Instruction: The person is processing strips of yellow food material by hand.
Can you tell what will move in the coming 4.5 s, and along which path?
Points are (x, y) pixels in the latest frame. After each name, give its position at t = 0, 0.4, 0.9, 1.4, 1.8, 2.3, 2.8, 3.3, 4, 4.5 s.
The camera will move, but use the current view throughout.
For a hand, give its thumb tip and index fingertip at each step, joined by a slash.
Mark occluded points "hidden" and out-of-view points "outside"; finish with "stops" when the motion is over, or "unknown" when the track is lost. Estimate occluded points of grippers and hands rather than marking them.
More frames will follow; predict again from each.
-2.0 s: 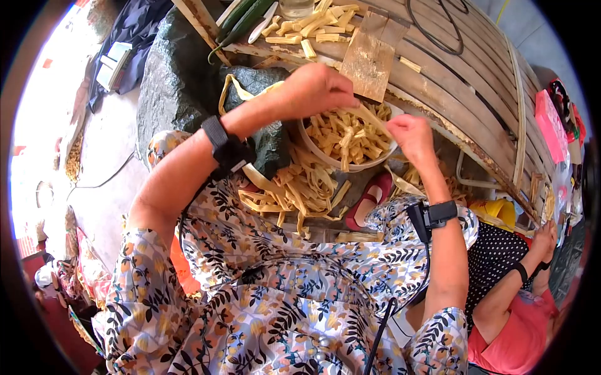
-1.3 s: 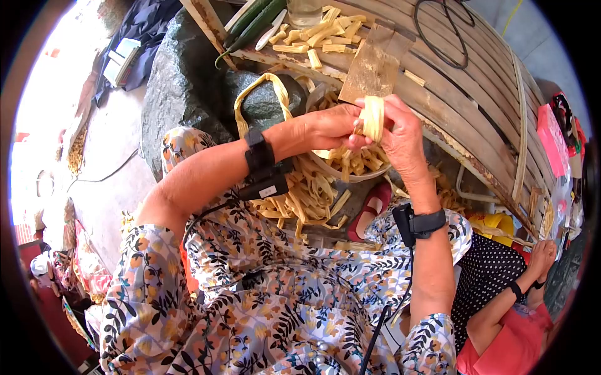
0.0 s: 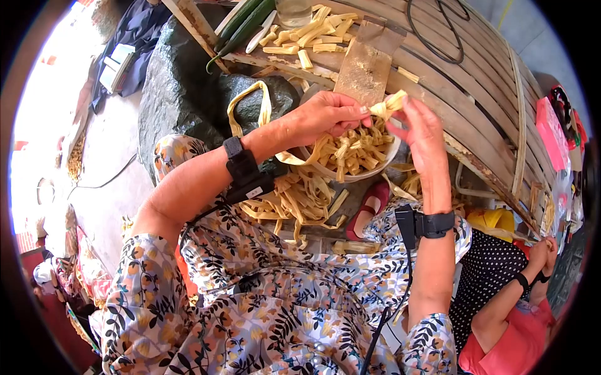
long yellow tofu skin strip: (378, 110) (374, 109) (373, 53) (377, 40) (372, 47) (374, 80) (372, 115) (386, 104) (375, 103) (362, 99)
left hand: (367, 109)/(369, 126) (361, 104)/(362, 121) (355, 47)/(352, 58) (360, 35)/(357, 40) (352, 42)/(350, 44) (360, 79)/(368, 79) (363, 118)/(363, 105) (364, 102)/(361, 121) (368, 94)/(368, 100) (363, 105)/(362, 97)
right hand: (399, 102)/(392, 100) (386, 103)/(383, 102) (413, 54)/(401, 57) (415, 45)/(405, 46) (404, 54)/(396, 59) (404, 86)/(402, 81) (388, 106)/(385, 108) (369, 117)/(358, 99) (367, 104)/(371, 107) (373, 113)/(370, 105)

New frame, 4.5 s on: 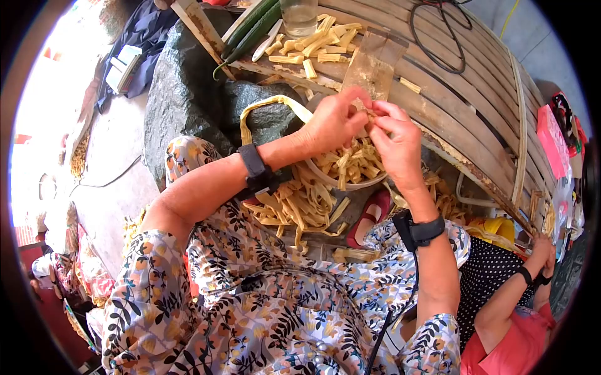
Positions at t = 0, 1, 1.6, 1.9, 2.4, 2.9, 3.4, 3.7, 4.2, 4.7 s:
long yellow tofu skin strip: (364, 110) (376, 117) (378, 75) (381, 69) (382, 80) (376, 55) (369, 59) (355, 68) (383, 129) (371, 146)
left hand: (366, 115)/(365, 108) (367, 117)/(366, 131) (357, 69)/(353, 81) (363, 66)/(362, 75) (365, 77)/(361, 88) (356, 52)/(353, 62) (348, 58)/(345, 64) (339, 68)/(342, 78) (367, 124)/(379, 118) (351, 128)/(352, 128)
right hand: (374, 124)/(372, 116) (389, 113)/(385, 110) (417, 77)/(406, 76) (415, 69)/(405, 71) (421, 77)/(410, 79) (420, 65)/(411, 65) (406, 69)/(399, 72) (407, 101)/(404, 102) (401, 102)/(390, 109) (376, 155)/(370, 153)

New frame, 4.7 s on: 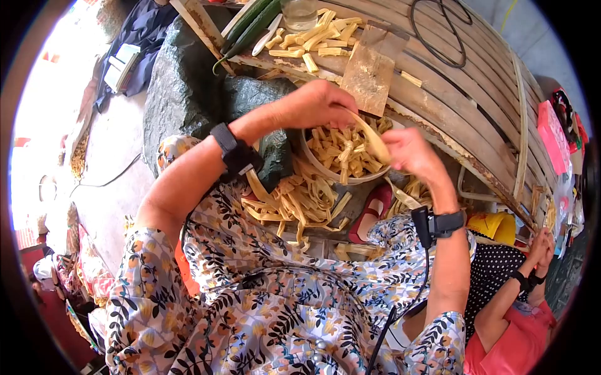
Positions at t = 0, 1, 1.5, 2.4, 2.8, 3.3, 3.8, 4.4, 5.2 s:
long yellow tofu skin strip: (373, 139) (378, 110) (373, 115) (377, 114) (375, 87) (378, 46) (381, 50) (381, 73) (380, 78)
left hand: (352, 120)/(353, 120) (371, 100)/(369, 105) (373, 103)/(370, 108) (362, 111)/(359, 126) (350, 84)/(349, 94) (353, 43)/(355, 50) (362, 47)/(362, 54) (367, 72)/(370, 75) (376, 83)/(375, 85)
right hand: (378, 148)/(372, 146) (373, 114)/(376, 109) (384, 111)/(383, 107) (393, 110)/(392, 106) (405, 82)/(399, 86) (411, 48)/(401, 51) (409, 47)/(399, 56) (395, 62)/(391, 61) (392, 73)/(390, 71)

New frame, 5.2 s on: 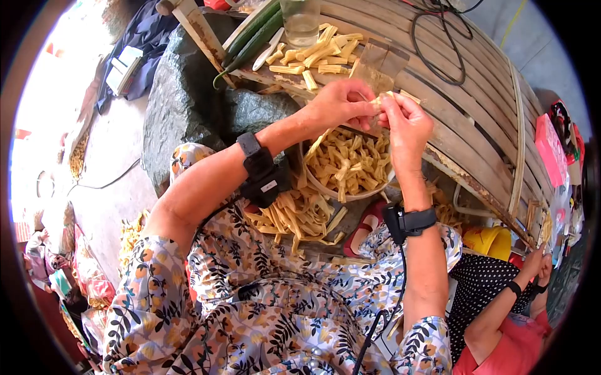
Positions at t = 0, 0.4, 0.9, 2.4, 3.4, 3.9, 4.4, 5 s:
long yellow tofu skin strip: (378, 100) (380, 104) (378, 105) (365, 71) (372, 122) (370, 159) (375, 155) (377, 136)
left hand: (374, 105)/(373, 107) (374, 110)/(374, 109) (371, 107)/(376, 102) (356, 75)/(362, 84) (354, 119)/(355, 120) (351, 154)/(353, 144) (367, 160)/(364, 177) (368, 127)/(372, 137)
right hand: (391, 95)/(388, 93) (389, 100)/(387, 100) (395, 97)/(390, 96) (398, 106)/(396, 104) (401, 127)/(400, 120) (372, 155)/(370, 159) (360, 159)/(358, 138) (366, 134)/(368, 134)

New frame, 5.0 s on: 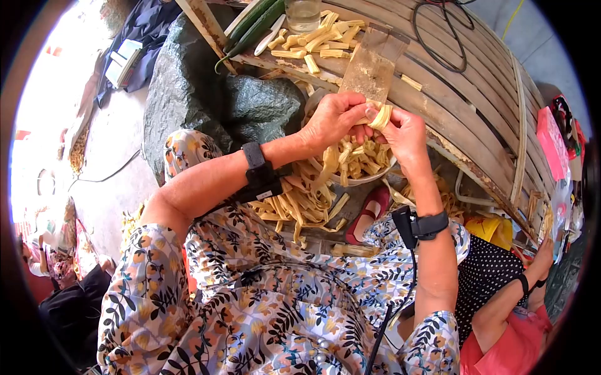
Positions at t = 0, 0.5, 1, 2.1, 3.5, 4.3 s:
long yellow tofu skin strip: (380, 116) (371, 123) (378, 118) (376, 51) hidden (384, 115)
left hand: (371, 106)/(375, 117) (370, 113)/(366, 123) (363, 116)/(359, 133) (354, 47)/(351, 52) (371, 138)/(379, 128) (373, 114)/(376, 124)
right hand: (369, 115)/(371, 115) (387, 116)/(386, 112) (383, 120)/(377, 113) (402, 53)/(397, 58) (380, 126)/(373, 132) (378, 116)/(379, 100)

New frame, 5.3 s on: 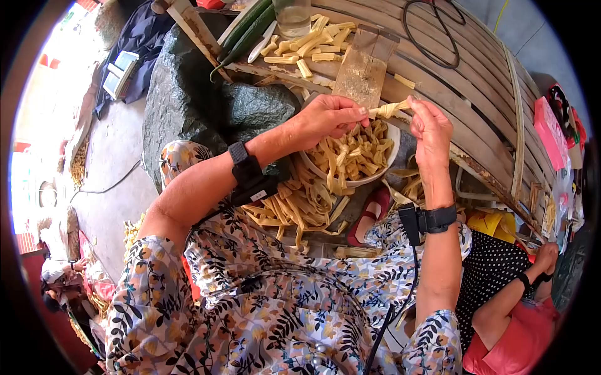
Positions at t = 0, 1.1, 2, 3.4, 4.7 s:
long yellow tofu skin strip: (383, 111) (367, 48) (368, 94) (380, 111) (371, 116)
left hand: (365, 110)/(366, 126) (346, 43)/(345, 52) (351, 96)/(359, 97) (365, 104)/(371, 111) (364, 114)/(367, 128)
right hand: (413, 100)/(409, 101) (396, 52)/(393, 54) (387, 109)/(390, 106) (373, 109)/(379, 101) (380, 110)/(376, 107)

